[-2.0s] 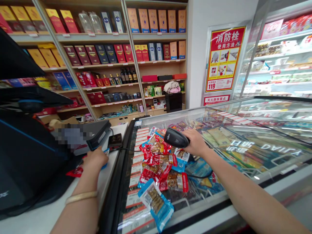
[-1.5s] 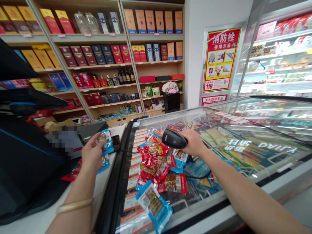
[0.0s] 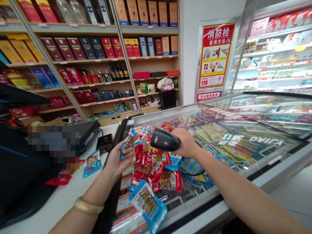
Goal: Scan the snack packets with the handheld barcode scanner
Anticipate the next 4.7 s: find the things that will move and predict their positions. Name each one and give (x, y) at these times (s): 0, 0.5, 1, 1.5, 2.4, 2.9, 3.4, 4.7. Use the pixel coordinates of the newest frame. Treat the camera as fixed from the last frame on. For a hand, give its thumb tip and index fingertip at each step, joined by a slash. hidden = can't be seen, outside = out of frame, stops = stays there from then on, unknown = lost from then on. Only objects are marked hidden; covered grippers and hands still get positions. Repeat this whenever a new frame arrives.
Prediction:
black handheld barcode scanner: (165, 140) (172, 132) (173, 132) (172, 132) (166, 139) (166, 140) (174, 128) (172, 130)
blue snack packet: (128, 143) (150, 141) (149, 144) stops
blue snack packet: (92, 163) (92, 163) hidden hidden (132, 137) (133, 136) (147, 133) (147, 133)
red snack packet: (65, 174) (65, 174) (65, 174) (65, 174) (65, 174) (65, 174) (65, 174) (87, 151)
left hand: (129, 142)/(132, 133) (146, 144)/(145, 133) (109, 152)/(97, 148) (100, 156)/(97, 147) (133, 142)/(128, 138) (134, 143)/(129, 138) (146, 137)/(149, 137) (96, 147)/(93, 144)
right hand: (166, 147)/(167, 140) (172, 139)/(172, 131) (174, 139)/(174, 132) (175, 139)/(173, 132) (166, 147)/(170, 141) (167, 147)/(169, 142) (172, 136)/(176, 131) (172, 137)/(174, 130)

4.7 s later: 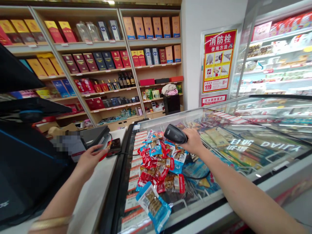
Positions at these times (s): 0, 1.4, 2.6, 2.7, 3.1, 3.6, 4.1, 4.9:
black handheld barcode scanner: (176, 135) (172, 141) (178, 133) (178, 133) (178, 133) (180, 132) (177, 131) (170, 147)
red snack packet: (101, 153) (142, 136) hidden hidden (151, 162) (149, 157) (144, 151) (141, 153)
large blue snack packet: (153, 205) (153, 205) (159, 184) (159, 183) (158, 189) stops
left hand: (108, 150)/(105, 147) (142, 137)/(137, 135) (156, 178)/(153, 152) (157, 177)/(153, 151) (154, 163)/(151, 159) (148, 160)/(148, 151) (138, 151)/(136, 145) (138, 150)/(133, 150)
right hand: (176, 142)/(177, 135) (175, 146)/(174, 139) (181, 140)/(182, 135) (182, 140)/(182, 135) (181, 139)/(182, 135) (183, 138)/(183, 135) (180, 139)/(179, 132) (175, 152)/(173, 146)

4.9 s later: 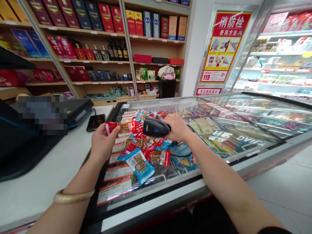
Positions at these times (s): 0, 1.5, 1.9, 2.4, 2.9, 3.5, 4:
black handheld barcode scanner: (156, 128) (167, 116) (167, 118) (164, 120) (161, 120) (164, 119) (165, 119)
blue snack packet: (142, 129) (142, 129) (145, 122) (129, 111) (132, 113) (100, 120) (88, 140)
red snack packet: (121, 127) (50, 134) stops
left hand: (121, 127)/(116, 127) (135, 121)/(134, 113) (135, 124)/(137, 119) (129, 116)/(128, 114) (132, 119)/(129, 117) (104, 119)/(99, 119) unknown
right hand: (161, 134)/(160, 128) (165, 124)/(168, 118) (166, 125)/(169, 118) (164, 127)/(165, 120) (160, 128)/(164, 122) (164, 126)/(165, 120) (165, 126)/(166, 120)

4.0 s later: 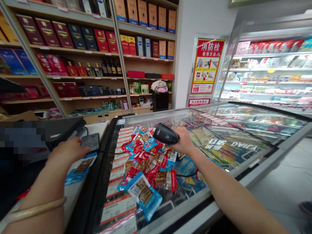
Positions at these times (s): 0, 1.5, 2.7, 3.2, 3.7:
black handheld barcode scanner: (166, 135) (164, 137) (160, 142) (161, 141) (164, 138)
blue snack packet: (145, 136) (129, 133) hidden (63, 171) (63, 171)
red snack packet: hidden (126, 172) (126, 172) (126, 172) (126, 165)
right hand: (167, 142)/(167, 136) (165, 144)/(166, 137) (164, 149)/(162, 141) (163, 149)/(163, 141) (165, 145)/(166, 139)

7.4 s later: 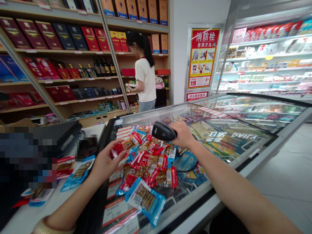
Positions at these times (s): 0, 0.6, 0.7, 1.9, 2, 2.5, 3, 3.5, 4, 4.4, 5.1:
black handheld barcode scanner: (164, 132) (159, 142) (159, 142) (163, 136) (163, 136) (163, 136) (161, 137) (156, 150) (159, 146) (161, 141) (164, 134)
red snack packet: (126, 144) (125, 145) (124, 144) (65, 164) stops
blue snack packet: hidden hidden hidden (137, 141) (137, 141) (135, 141) (114, 140) (118, 151) (100, 157) (41, 177) (21, 195)
blue snack packet: hidden hidden hidden hidden hidden hidden hidden hidden hidden (132, 160) (139, 153)
left hand: (128, 151)/(124, 142) (124, 150)/(121, 141) (124, 150)/(120, 142) (132, 153)/(134, 143) (131, 153)/(133, 144) (128, 153)/(130, 148) (102, 139)/(97, 144) (109, 142)/(106, 146) (98, 141)/(97, 144) (38, 167)/(37, 164) (135, 156)/(135, 155)
right hand: (166, 139)/(166, 132) (164, 147)/(161, 140) (164, 147)/(161, 139) (165, 142)/(166, 137) (165, 142)/(166, 137) (165, 142)/(165, 137) (163, 144)/(163, 137) (162, 153)/(159, 148) (162, 151)/(160, 144) (163, 147)/(163, 140) (165, 142)/(166, 135)

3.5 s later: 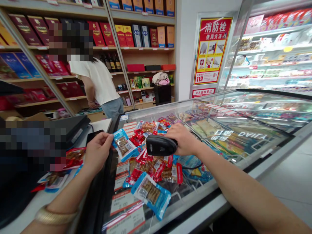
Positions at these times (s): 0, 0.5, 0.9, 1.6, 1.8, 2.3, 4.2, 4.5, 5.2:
black handheld barcode scanner: (161, 146) (164, 142) (166, 137) (169, 130) (168, 130) (169, 128) stops
blue snack packet: (124, 145) (107, 150) (55, 166) (37, 181) (37, 181) (37, 181) hidden hidden hidden
blue snack packet: hidden hidden (138, 154) (145, 148) (145, 144) (133, 135) hidden (39, 175) hidden
left hand: (116, 136)/(112, 139) (105, 134)/(104, 138) (52, 156)/(51, 154) (141, 150)/(140, 149) (141, 149)/(135, 150) (126, 139)/(120, 140) unknown
right hand: (167, 148)/(164, 143) (167, 147)/(165, 139) (168, 143)/(168, 136) (170, 138)/(171, 131) (171, 137)/(171, 131) (172, 136)/(171, 129) stops

